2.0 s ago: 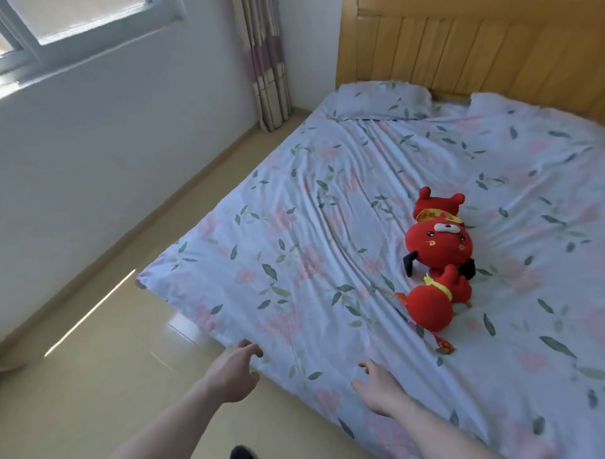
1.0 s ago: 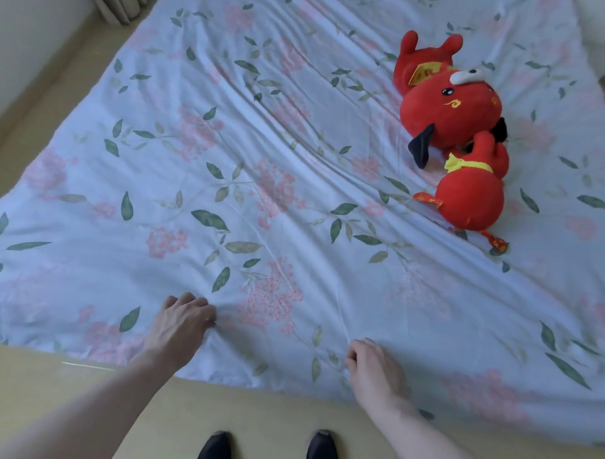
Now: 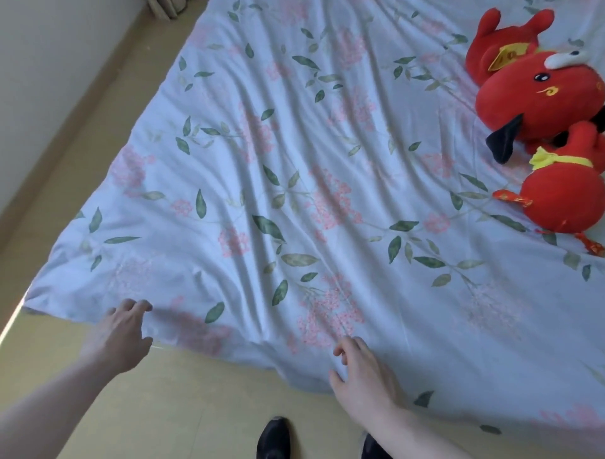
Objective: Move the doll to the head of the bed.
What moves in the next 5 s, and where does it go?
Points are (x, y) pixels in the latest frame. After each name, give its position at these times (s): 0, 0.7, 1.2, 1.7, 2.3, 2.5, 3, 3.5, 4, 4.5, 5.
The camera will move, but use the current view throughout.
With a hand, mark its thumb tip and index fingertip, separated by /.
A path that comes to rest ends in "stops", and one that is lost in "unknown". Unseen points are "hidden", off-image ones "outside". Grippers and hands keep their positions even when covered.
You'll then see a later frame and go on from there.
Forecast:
floral quilt: (359, 170) (292, 184) (285, 161) (207, 156) (166, 148) (160, 146) (200, 140) (433, 99) stops
left hand: (149, 337)/(148, 310) (126, 317)/(121, 318) (101, 320)/(101, 320) (31, 282)/(25, 282) outside outside (66, 273)/(56, 262) outside outside outside outside
right hand: (332, 365)/(336, 351) (242, 334)/(248, 341) (249, 337)/(236, 342) (88, 280)/(112, 279) (83, 264)/(100, 258) (80, 271)/(80, 274) (107, 311)/(138, 263) outside/(38, 226) outside outside outside

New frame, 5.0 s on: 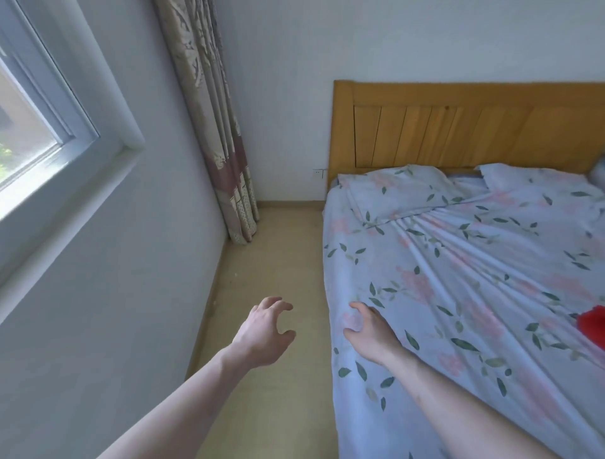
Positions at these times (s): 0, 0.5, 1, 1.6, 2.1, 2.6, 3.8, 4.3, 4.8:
floral quilt: (482, 312) (482, 312) (482, 312) (482, 312) (482, 312) (482, 312) (482, 312) (424, 146) (412, 125)
floral pillow: (402, 192) (402, 192) (402, 192) (402, 192) (402, 192) (391, 195) (400, 190) (400, 174) (394, 167)
left hand: (293, 330)/(292, 303) (282, 220)/(284, 208) (323, 170)/(326, 164) (329, 155)/(330, 153) (344, 171)/(347, 169) (364, 179)/(361, 176) (363, 182)/(362, 184) (365, 193)/(363, 192) (371, 172)/(368, 169)
right hand: (350, 326)/(352, 302) (331, 219)/(337, 208) (359, 180)/(367, 173) (368, 154)/(372, 150) (364, 166)/(374, 162) (399, 183)/(415, 189) (409, 174)/(406, 177) (419, 153)/(419, 156) (413, 148)/(411, 146)

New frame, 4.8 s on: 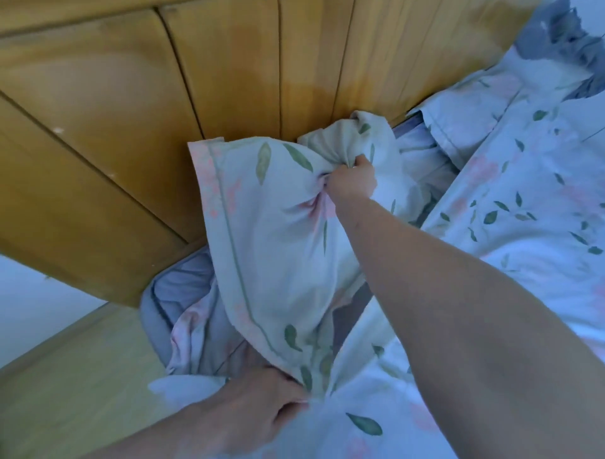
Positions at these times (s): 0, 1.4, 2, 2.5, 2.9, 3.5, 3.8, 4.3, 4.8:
floral quilt: (529, 237) (327, 303) (309, 267) (387, 160) (387, 160) (387, 160) (387, 160) (433, 181) (395, 236)
floral pillow: (302, 222) (285, 210) (285, 210) (284, 210) (290, 211) (338, 201) (341, 189) stops
left hand: (305, 391)/(292, 397) (200, 364)/(176, 358) (184, 375)/(175, 343) (251, 246)/(209, 225) (246, 241)/(241, 232) (295, 214)/(287, 226) (302, 259)/(276, 274) (259, 276)/(243, 289) (190, 331)/(175, 338)
right hand: (350, 172)/(346, 170) (324, 236)/(320, 244) (288, 256)/(290, 250) (330, 155)/(362, 183) (351, 171)/(342, 178) (361, 168)/(367, 170) (367, 231)/(393, 244) (376, 205)/(374, 219) (325, 259)/(319, 236)

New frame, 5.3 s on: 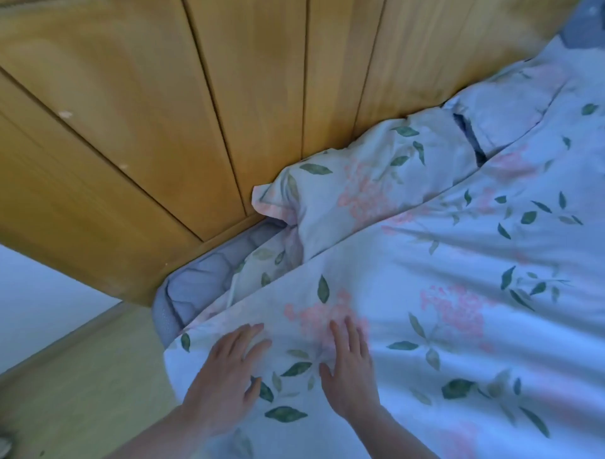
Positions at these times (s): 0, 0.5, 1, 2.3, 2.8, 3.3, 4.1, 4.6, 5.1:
left hand: (260, 373)/(268, 340) (327, 435)/(325, 376) outside/(378, 454) outside/(592, 414) outside/(591, 407) outside unknown
right hand: (323, 358)/(337, 318) outside outside outside outside outside unknown

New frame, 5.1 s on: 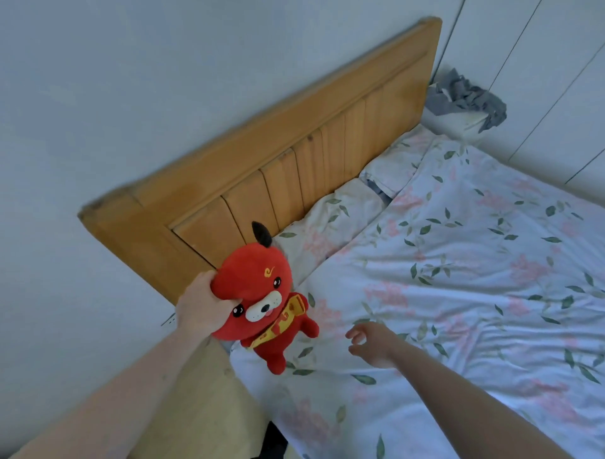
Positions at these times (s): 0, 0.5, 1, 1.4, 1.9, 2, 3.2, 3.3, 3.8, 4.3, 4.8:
large red plush dog with black ears: (263, 305) (250, 269) (248, 275) (269, 277) (326, 325) (326, 342) (271, 281) (265, 281) (263, 288) (256, 286) (272, 294)
left hand: (243, 297)/(229, 280) (244, 267)/(231, 251) (228, 269)/(226, 263) (229, 269)/(233, 255) (312, 329)/(314, 297) (315, 341)/(316, 308) (258, 261)/(251, 254) (254, 275)/(234, 253) (236, 283)/(222, 254) (271, 311)/(266, 284) outside
right hand: (351, 347)/(348, 338) (325, 304)/(322, 302) (333, 324)/(332, 320) (333, 334)/(332, 330) (349, 342)/(346, 338) (365, 343)/(367, 337) (249, 298)/(251, 295) (245, 308)/(241, 302) (315, 340)/(311, 337) (360, 360)/(361, 352) outside

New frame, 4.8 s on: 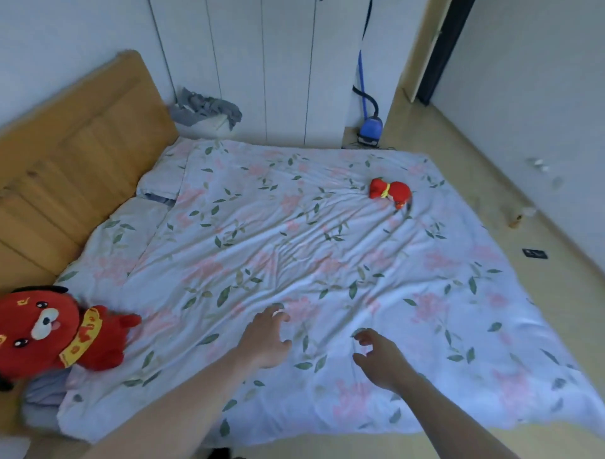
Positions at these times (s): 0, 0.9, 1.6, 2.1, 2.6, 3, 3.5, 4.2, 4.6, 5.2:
left hand: (291, 337)/(288, 316) (548, 319)/(531, 302) outside/(600, 303) outside/(602, 248) outside/(596, 218) (601, 204)/(582, 203) (526, 155)/(510, 156) (463, 155)/(455, 160) (423, 175)/(419, 180) (414, 187)/(416, 189)
right hand: (354, 353)/(354, 338) outside/(594, 332) outside outside outside/(603, 193) (597, 168)/(582, 167) (540, 140)/(529, 139) (468, 126)/(459, 128) (435, 145)/(428, 147) (425, 151)/(419, 154)

